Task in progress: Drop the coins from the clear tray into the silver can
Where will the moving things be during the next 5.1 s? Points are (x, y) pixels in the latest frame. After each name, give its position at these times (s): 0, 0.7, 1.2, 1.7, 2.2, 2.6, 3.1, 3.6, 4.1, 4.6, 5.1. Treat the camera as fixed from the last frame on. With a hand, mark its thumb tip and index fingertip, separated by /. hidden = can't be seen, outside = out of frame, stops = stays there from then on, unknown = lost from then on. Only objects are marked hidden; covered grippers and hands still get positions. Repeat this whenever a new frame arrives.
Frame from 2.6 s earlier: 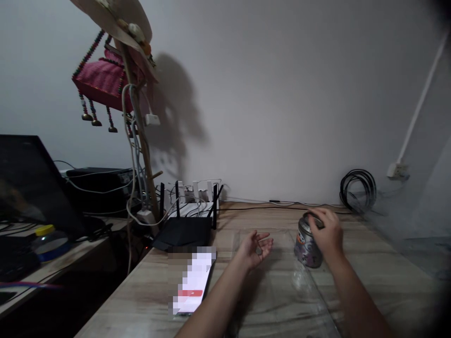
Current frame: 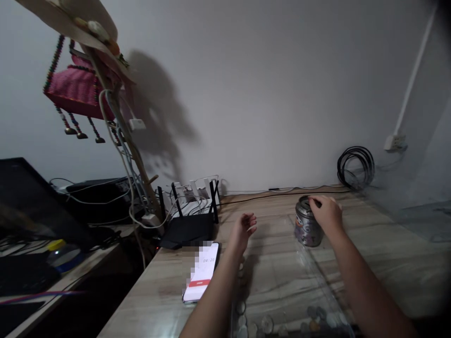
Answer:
handful of coins: hidden hidden hidden hidden (242, 293) (257, 302) (259, 307) (266, 305) (270, 303) stops
left hand: (246, 215)/(252, 215) (249, 297)/(250, 294) unknown
right hand: (312, 200)/(309, 199) (314, 199)/(309, 196) (314, 199)/(309, 198) (299, 216)/(290, 213) (282, 333)/(280, 336) (276, 277)/(271, 275) (325, 321)/(334, 323) (320, 323)/(327, 319) (307, 298)/(295, 287) (328, 323)/(319, 322) (338, 315)/(335, 316)

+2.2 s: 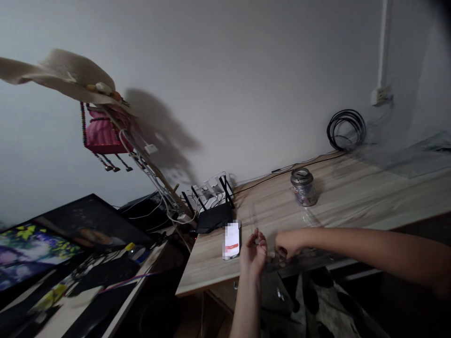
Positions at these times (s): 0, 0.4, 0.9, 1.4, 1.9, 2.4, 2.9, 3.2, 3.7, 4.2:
handful of coins: (257, 241) (268, 244) (270, 246) (273, 244) (277, 243) (276, 243) (277, 243) (277, 242) (284, 240) (274, 242)
left hand: (256, 236)/(257, 231) (266, 239)/(266, 232) (268, 241)/(267, 234) (272, 239)/(271, 233) (277, 235)/(275, 233) (276, 235)/(275, 236) (277, 234)/(276, 236) (277, 234)/(276, 236) (281, 233)/(282, 227) (272, 236)/(273, 228)
right hand: (290, 259)/(288, 261) (277, 226)/(274, 227) (317, 246)/(322, 245) (315, 249)/(319, 245) (303, 235)/(295, 232) (320, 247)/(315, 249) (325, 241)/(323, 242) (326, 242)/(322, 242) (292, 228)/(291, 227) (315, 252)/(312, 252)

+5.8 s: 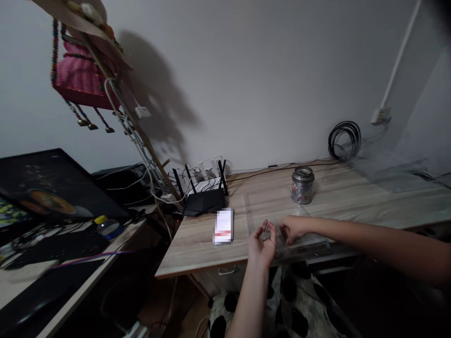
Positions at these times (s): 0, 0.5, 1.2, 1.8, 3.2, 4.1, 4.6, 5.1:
handful of coins: (265, 236) (268, 228) (260, 197) (261, 199) (263, 203) (259, 198) (261, 200) (262, 201)
left hand: (263, 229)/(263, 222) (265, 221)/(268, 216) (263, 191)/(263, 188) (266, 188)/(268, 192) (269, 197)/(271, 195) (262, 194)/(263, 193) (262, 195)/(265, 192) (268, 191)/(268, 195)
right hand: (289, 246)/(285, 239) (273, 216)/(272, 215) (273, 179)/(271, 179) (303, 169)/(303, 168) (304, 168)/(304, 169) (287, 173)/(285, 174) (303, 169)/(303, 169) (270, 190)/(266, 189)

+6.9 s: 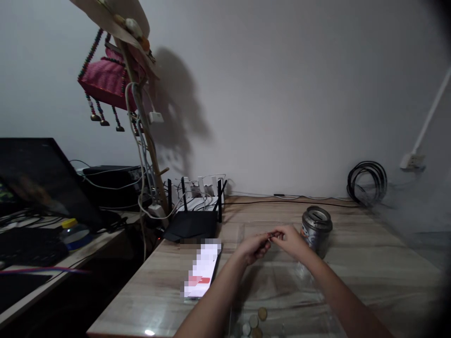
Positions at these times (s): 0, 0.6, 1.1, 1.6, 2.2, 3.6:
left hand: (272, 233)/(272, 240) (265, 241)/(270, 233) (268, 232)/(268, 235) (269, 230)/(268, 238) (266, 241)/(271, 235) (267, 241)/(272, 235)
right hand: (282, 224)/(280, 223) (313, 210)/(312, 210) (317, 212)/(317, 213) (273, 231)/(269, 229) (318, 210)/(315, 208) (295, 217)/(293, 217)

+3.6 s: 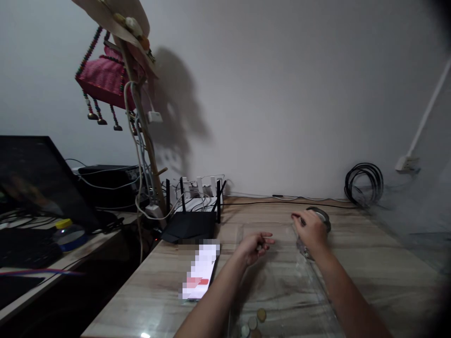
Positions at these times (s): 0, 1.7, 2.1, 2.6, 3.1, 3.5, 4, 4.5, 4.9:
handful of coins: (260, 247) (259, 253) (258, 248) (256, 245) (258, 246) (262, 244) (268, 240) stops
left hand: (267, 242)/(272, 236) (264, 225)/(274, 238) (261, 227)/(270, 232) (257, 228)/(267, 230) (259, 229)/(267, 232) (263, 228)/(273, 237) (267, 234)/(272, 236) (275, 238)/(273, 244) (273, 237)/(272, 242)
right hand: (295, 218)/(292, 218) (266, 245)/(264, 245) (320, 209)/(319, 206) (312, 210)/(311, 205) (264, 249)/(259, 250) (267, 245)/(259, 245) (269, 231)/(266, 232) (319, 213)/(318, 213) (295, 218)/(291, 212)

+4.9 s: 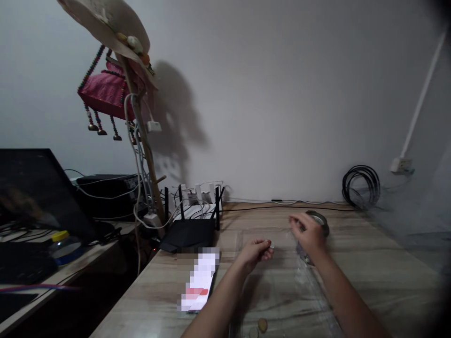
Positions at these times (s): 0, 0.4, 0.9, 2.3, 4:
left hand: (272, 242)/(272, 247) (268, 239)/(273, 243) (272, 240)/(272, 243) (271, 239)/(273, 244) outside
right hand: (293, 222)/(289, 216) (282, 230)/(278, 231) (317, 215)/(314, 212) (307, 216)/(302, 211) outside/(259, 322)

